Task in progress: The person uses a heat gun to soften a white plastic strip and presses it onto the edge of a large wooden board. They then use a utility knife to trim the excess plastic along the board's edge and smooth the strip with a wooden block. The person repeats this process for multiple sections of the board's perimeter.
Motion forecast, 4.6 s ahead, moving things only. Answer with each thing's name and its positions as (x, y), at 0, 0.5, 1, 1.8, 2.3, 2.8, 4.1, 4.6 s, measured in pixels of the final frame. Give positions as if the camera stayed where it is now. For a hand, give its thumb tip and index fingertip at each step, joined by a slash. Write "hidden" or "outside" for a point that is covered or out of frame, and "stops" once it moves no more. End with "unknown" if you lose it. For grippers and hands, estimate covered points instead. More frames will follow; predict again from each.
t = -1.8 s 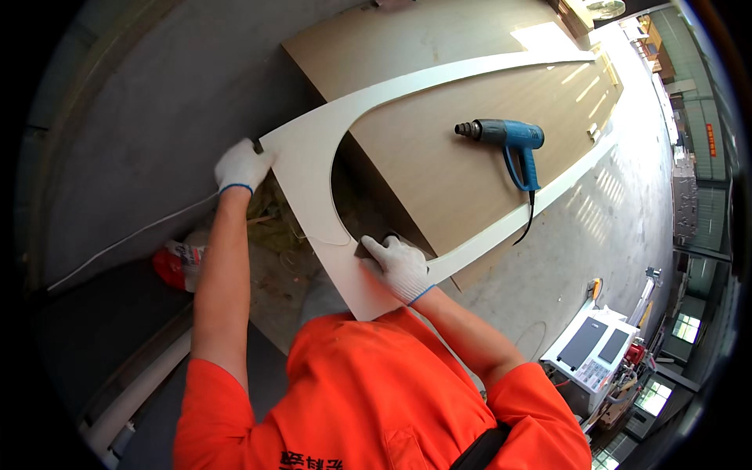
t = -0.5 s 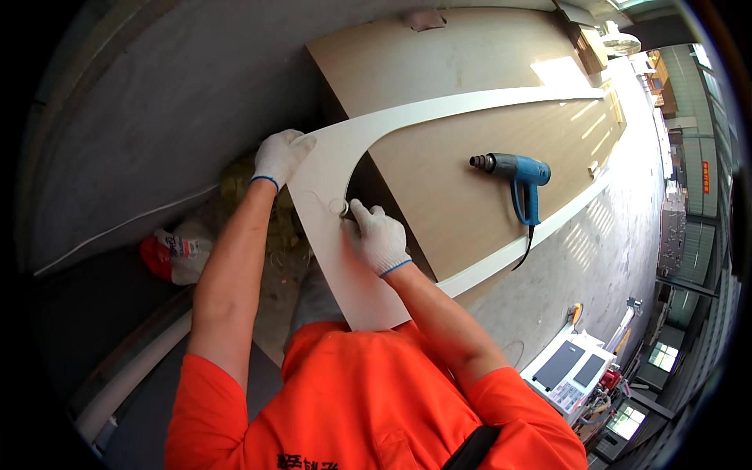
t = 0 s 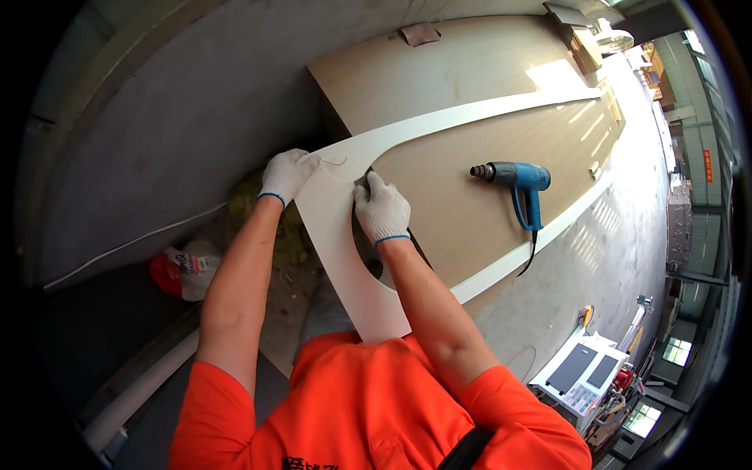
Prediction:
blue heat gun: (518, 176) (518, 176) (518, 176) (518, 176) (513, 177) (527, 203) (472, 200) (526, 175)
flat slotted metal blade: (363, 183) (371, 177) (383, 156) (431, 173) (453, 207) stops
white U-shaped panel: (429, 122) (459, 117) (460, 116) (480, 107) (505, 103) (517, 107) (484, 115) (491, 112)
left hand: (317, 159)/(311, 161) (361, 140)/(344, 151) (359, 143)/(342, 155) (359, 142)/(342, 149) (349, 144)/(330, 153) (380, 132)/(367, 132) (381, 142)/(377, 140) (378, 143)/(373, 142)
right hand: (361, 187)/(371, 183) (366, 183)/(378, 178) (383, 160)/(391, 163) (423, 172)/(435, 174) (519, 212)/(529, 204) (522, 241)/(533, 240) (461, 233)/(465, 236) (512, 200)/(515, 205)

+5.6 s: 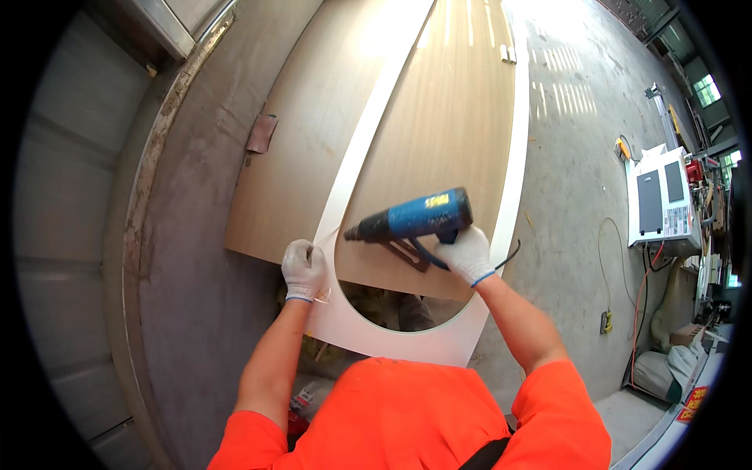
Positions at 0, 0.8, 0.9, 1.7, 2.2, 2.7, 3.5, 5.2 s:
blue heat gun: (416, 219) (458, 103) (463, 96) (413, 223) (453, 108) (449, 97) (434, 147) (495, 107)
white U-shaped panel: (361, 143) (369, 125) (371, 123) (362, 140) (366, 132) (363, 134) (365, 134) (368, 130)
right hand: (441, 243)/(447, 233) (466, 132)/(475, 129) (467, 125)/(477, 123) (438, 244)/(443, 232) (466, 137)/(476, 132) (463, 127)/(475, 122) (452, 173)/(460, 165) (504, 132)/(514, 129)

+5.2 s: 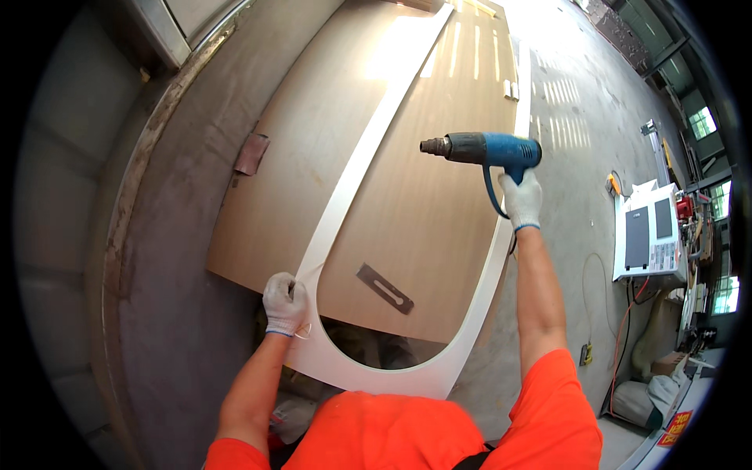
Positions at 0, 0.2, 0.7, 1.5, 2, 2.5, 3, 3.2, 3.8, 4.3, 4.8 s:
blue heat gun: (493, 149) (470, 164) stops
flat slotted metal blade: (385, 289) (385, 289) (364, 287) (320, 274) (325, 265) (352, 202) (369, 163) (374, 148) (387, 127) (389, 131) (541, 247)
white U-shaped panel: (361, 161) (358, 164) (355, 170) (361, 170) (360, 171) (368, 152) (371, 146) (373, 141) (375, 138) (373, 132) (346, 140)
left hand: (296, 283)/(293, 285) (296, 283)/(292, 285) (301, 280)/(295, 283) (319, 276)/(302, 265) (323, 286)/(305, 273) (322, 290)/(304, 278) (323, 293)/(303, 279) (323, 295)/(303, 278) (322, 296)/(302, 278) (319, 292)/(299, 276) (279, 280)/(277, 277)
right hand: (500, 176)/(511, 172) (489, 185)/(499, 179) (371, 287)/(383, 280) (325, 268)/(336, 264) (333, 254)/(342, 254) (357, 199)/(364, 203) (373, 161)/(383, 167) (378, 148)/(389, 156) (389, 128)/(398, 133) (388, 138)/(401, 137) (520, 248)/(526, 240)

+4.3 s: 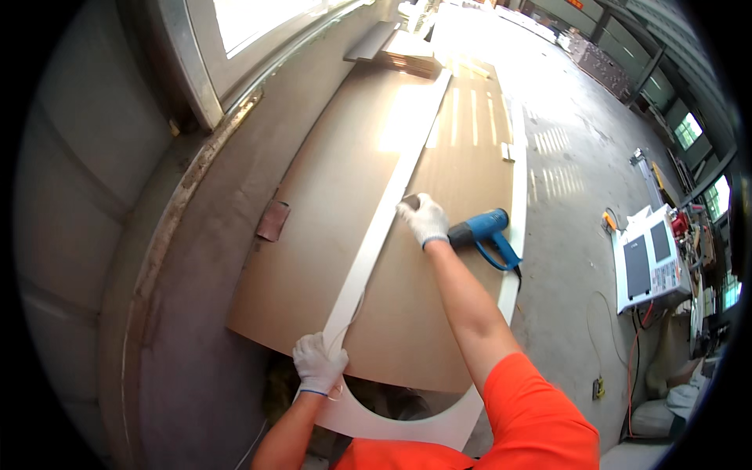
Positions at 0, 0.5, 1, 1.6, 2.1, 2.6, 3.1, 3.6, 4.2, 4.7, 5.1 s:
blue heat gun: (482, 227) (482, 227) (482, 227) (480, 221) (484, 243) (462, 189) (517, 150) (519, 136) (489, 156) (478, 169) (492, 134)
flat slotted metal blade: (410, 203) (534, 290) (525, 270) (510, 229) (524, 200) (493, 164) stops
white U-shaped panel: (390, 202) (363, 209) (387, 226) (400, 209) (416, 161) (416, 161) (401, 165) (413, 172) (399, 198) (399, 196) (479, 110)
left hand: (342, 352)/(323, 336) (304, 340)/(301, 337) (379, 438)/(364, 432) (462, 406)/(442, 409) (496, 250)/(487, 245) (482, 195)/(475, 194) (392, 203)/(376, 193) (405, 203)/(388, 198) (367, 226)/(364, 235) (367, 224)/(366, 234) (519, 135)/(515, 118)
right hand: (406, 209)/(417, 207) (529, 299)/(534, 292) (520, 276)/(523, 272) (513, 248)/(507, 241) (522, 209)/(512, 210) (500, 194)/(483, 185) (534, 178)/(528, 174) (534, 150)/(533, 144) (507, 178)/(497, 169) (493, 187)/(485, 176) (500, 154)/(497, 148)

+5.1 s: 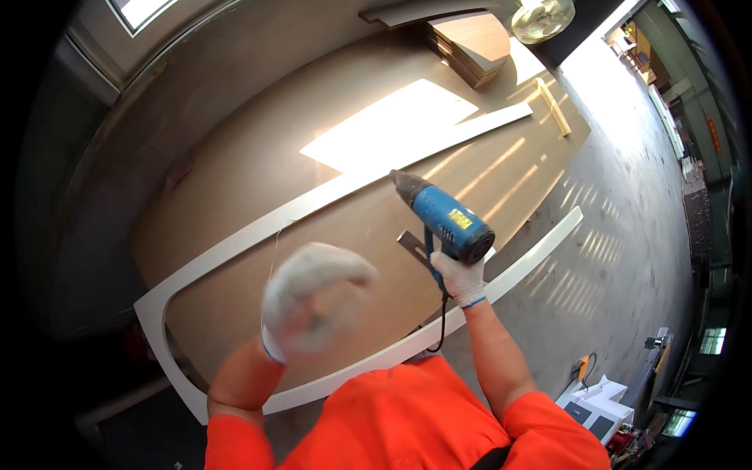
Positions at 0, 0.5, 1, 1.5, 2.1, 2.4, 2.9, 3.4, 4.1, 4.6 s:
blue heat gun: (444, 217) (478, 196) (365, 242) (382, 249) (516, 167) (539, 149) (559, 135) (502, 172) (342, 262) (436, 216)
left hand: (336, 302)/(346, 273) (566, 418)/(592, 406) (391, 310)/(402, 303) (253, 221)/(237, 214) (240, 231)/(226, 222) (235, 233)/(218, 222) (234, 233)/(216, 222) (243, 226)/(234, 232) (253, 221)/(244, 225) (248, 223)/(240, 227)
right hand: (432, 253)/(437, 241) (468, 233)/(473, 228) (383, 288)/(385, 269) (383, 284)/(390, 266) (505, 195)/(509, 190) (530, 171)/(531, 171) (548, 153)/(551, 154) (498, 206)/(500, 199) (353, 293)/(357, 275) (433, 251)/(438, 232)

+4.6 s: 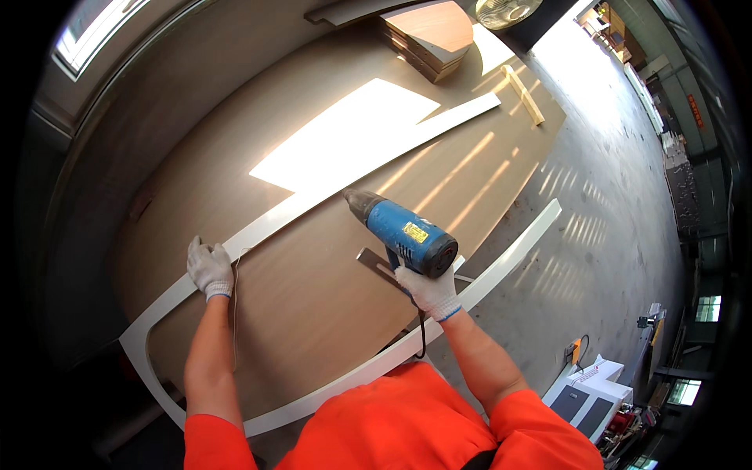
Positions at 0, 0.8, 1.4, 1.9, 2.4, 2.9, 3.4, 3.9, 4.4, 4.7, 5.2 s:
blue heat gun: (402, 233) (526, 140) (537, 124) (475, 174) (331, 266) (336, 259) (503, 162) (590, 118) (550, 104) (543, 95) (543, 95)
white U-shaped panel: (280, 216) (280, 218) (278, 221) (279, 218) (271, 223) (272, 219) (274, 222) (249, 242) (248, 248) (256, 243) (257, 230)
left hand: (216, 245)/(209, 249) (206, 253)/(203, 259) (206, 254)/(200, 257) (210, 248)/(205, 252) (214, 245)/(211, 244) (217, 242)/(213, 242) (199, 255)/(195, 255) (189, 265)/(181, 273) (194, 264)/(184, 267) (204, 272)/(191, 266) (235, 270)/(220, 242)
right hand: (400, 271)/(405, 249) (513, 165)/(513, 168) (527, 145)/(529, 148) (473, 213)/(474, 204) (346, 298)/(349, 271) (349, 291)/(354, 273) (496, 190)/(498, 179) (593, 139)/(592, 138) (549, 117)/(551, 125) (502, 144)/(505, 136) (377, 278)/(382, 266)

